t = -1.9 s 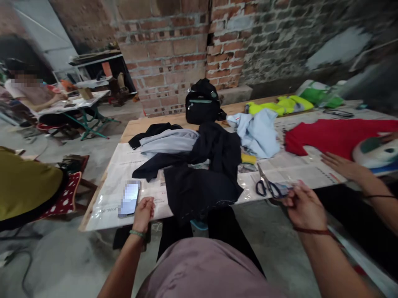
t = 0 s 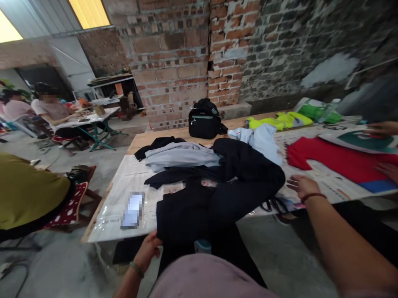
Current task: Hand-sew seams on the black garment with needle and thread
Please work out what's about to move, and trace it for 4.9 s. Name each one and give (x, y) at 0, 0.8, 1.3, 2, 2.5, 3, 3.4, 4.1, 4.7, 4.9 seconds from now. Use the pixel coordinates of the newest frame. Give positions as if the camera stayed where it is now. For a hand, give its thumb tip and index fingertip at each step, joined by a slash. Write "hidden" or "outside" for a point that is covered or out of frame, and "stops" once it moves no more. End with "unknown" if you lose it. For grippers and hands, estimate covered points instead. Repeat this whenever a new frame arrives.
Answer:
black garment: (221, 197) (214, 204) (215, 205) (224, 207) (221, 207) (222, 208) (219, 207) (218, 212) (215, 205) (216, 206)
sewing needle with thread: hidden hidden (222, 192) (255, 202) (251, 194) (248, 187) hidden hidden (224, 185) (224, 181)
left hand: (163, 241)/(165, 232) (164, 246)/(167, 236) (170, 235)/(170, 236) (172, 224)/(173, 221) (172, 207)/(171, 204) (173, 203)/(174, 202) (174, 204)/(175, 203) (167, 211)/(168, 210) (161, 209)/(160, 208) (164, 205)/(163, 205)

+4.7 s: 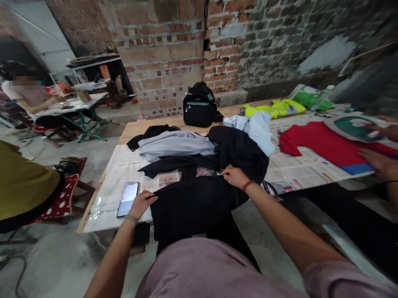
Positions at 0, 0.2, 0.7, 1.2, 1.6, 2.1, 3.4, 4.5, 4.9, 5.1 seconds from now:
sewing needle with thread: (220, 173) (220, 168) (220, 183) hidden hidden hidden hidden (221, 174) (215, 191) (216, 188)
left hand: (157, 198)/(156, 198) (160, 194)/(159, 194) (158, 195)/(157, 196) (154, 186)/(152, 187) (156, 194)/(156, 193) (203, 190)/(202, 184) (200, 189)/(200, 186) (208, 186)/(209, 187) (209, 188)/(210, 187) (209, 190)/(210, 188)
right hand: (226, 175)/(222, 176) (221, 176)/(216, 175) (219, 186)/(218, 183) (225, 177)/(224, 179) (224, 184)/(222, 185) (222, 183)/(221, 184) (219, 184)/(216, 185) (224, 179)/(219, 178) (217, 193)/(214, 196) (217, 189)/(220, 198)

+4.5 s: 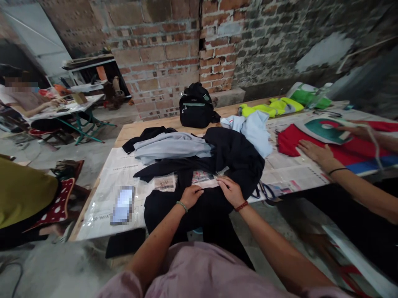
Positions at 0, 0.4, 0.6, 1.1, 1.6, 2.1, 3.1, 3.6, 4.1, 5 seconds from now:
black garment: (211, 199) (208, 202) (208, 203) (210, 202) (208, 203) (207, 203) (206, 204) (204, 205) (205, 205) (210, 203)
sewing needle with thread: (216, 178) (210, 196) (211, 193) (217, 191) (217, 187) (210, 195) (209, 195) (207, 194) (208, 195) (205, 191)
right hand: (218, 183)/(214, 182) (212, 198)/(210, 201) (212, 194)/(215, 202) (218, 192)/(223, 196) (218, 190)/(217, 186) (214, 198)/(211, 198) (212, 198)/(210, 198) (209, 197)/(208, 197) (210, 198)/(210, 200) (206, 188)/(208, 192)

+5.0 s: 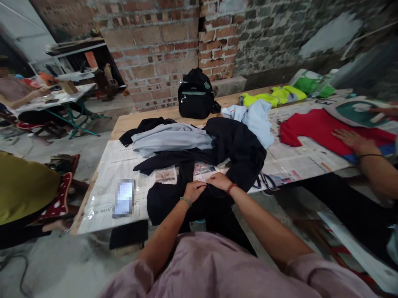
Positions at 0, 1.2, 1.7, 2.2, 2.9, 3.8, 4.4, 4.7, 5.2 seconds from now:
sewing needle with thread: (206, 182) (209, 173) (207, 177) (225, 159) (235, 146) (207, 183) stops
right hand: (207, 180)/(209, 184) (208, 168)/(210, 169) (212, 184)/(208, 187) (232, 157)/(224, 158) (240, 143)/(236, 142) (211, 183)/(207, 185) (213, 186)/(207, 188) stops

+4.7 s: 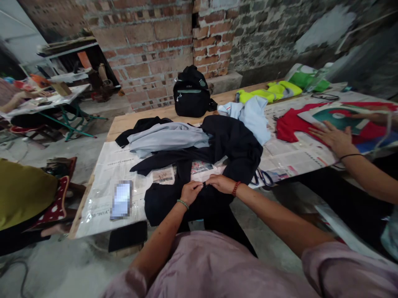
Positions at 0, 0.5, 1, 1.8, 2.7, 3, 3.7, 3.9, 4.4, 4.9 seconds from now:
right hand: (211, 184)/(205, 187) (209, 183)/(204, 187) (205, 181)/(202, 175) (204, 180)/(206, 183) (207, 192)/(204, 188) (204, 188)/(201, 189) (203, 181)/(201, 184) (203, 181)/(201, 183) (208, 168)/(210, 170) (206, 190)/(201, 196)

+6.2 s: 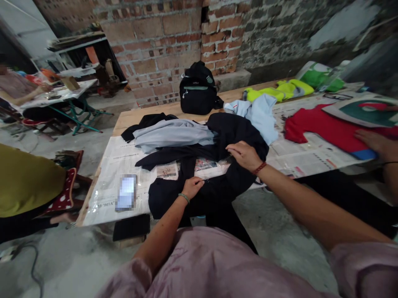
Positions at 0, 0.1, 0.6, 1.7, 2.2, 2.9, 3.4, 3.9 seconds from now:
black garment: (216, 188) (215, 188) (207, 195) (207, 195) (204, 196) (204, 196) (215, 190) (212, 192)
sewing needle with thread: (227, 151) (216, 161) (206, 185) (206, 183) (205, 182) (205, 182) (215, 166) (204, 179)
right hand: (229, 151)/(225, 150) (222, 162)/(217, 161) (209, 187)/(205, 188) (207, 186)/(204, 187) (206, 184)/(203, 185) (206, 184)/(204, 186) (214, 167)/(210, 168) (204, 179)/(204, 179)

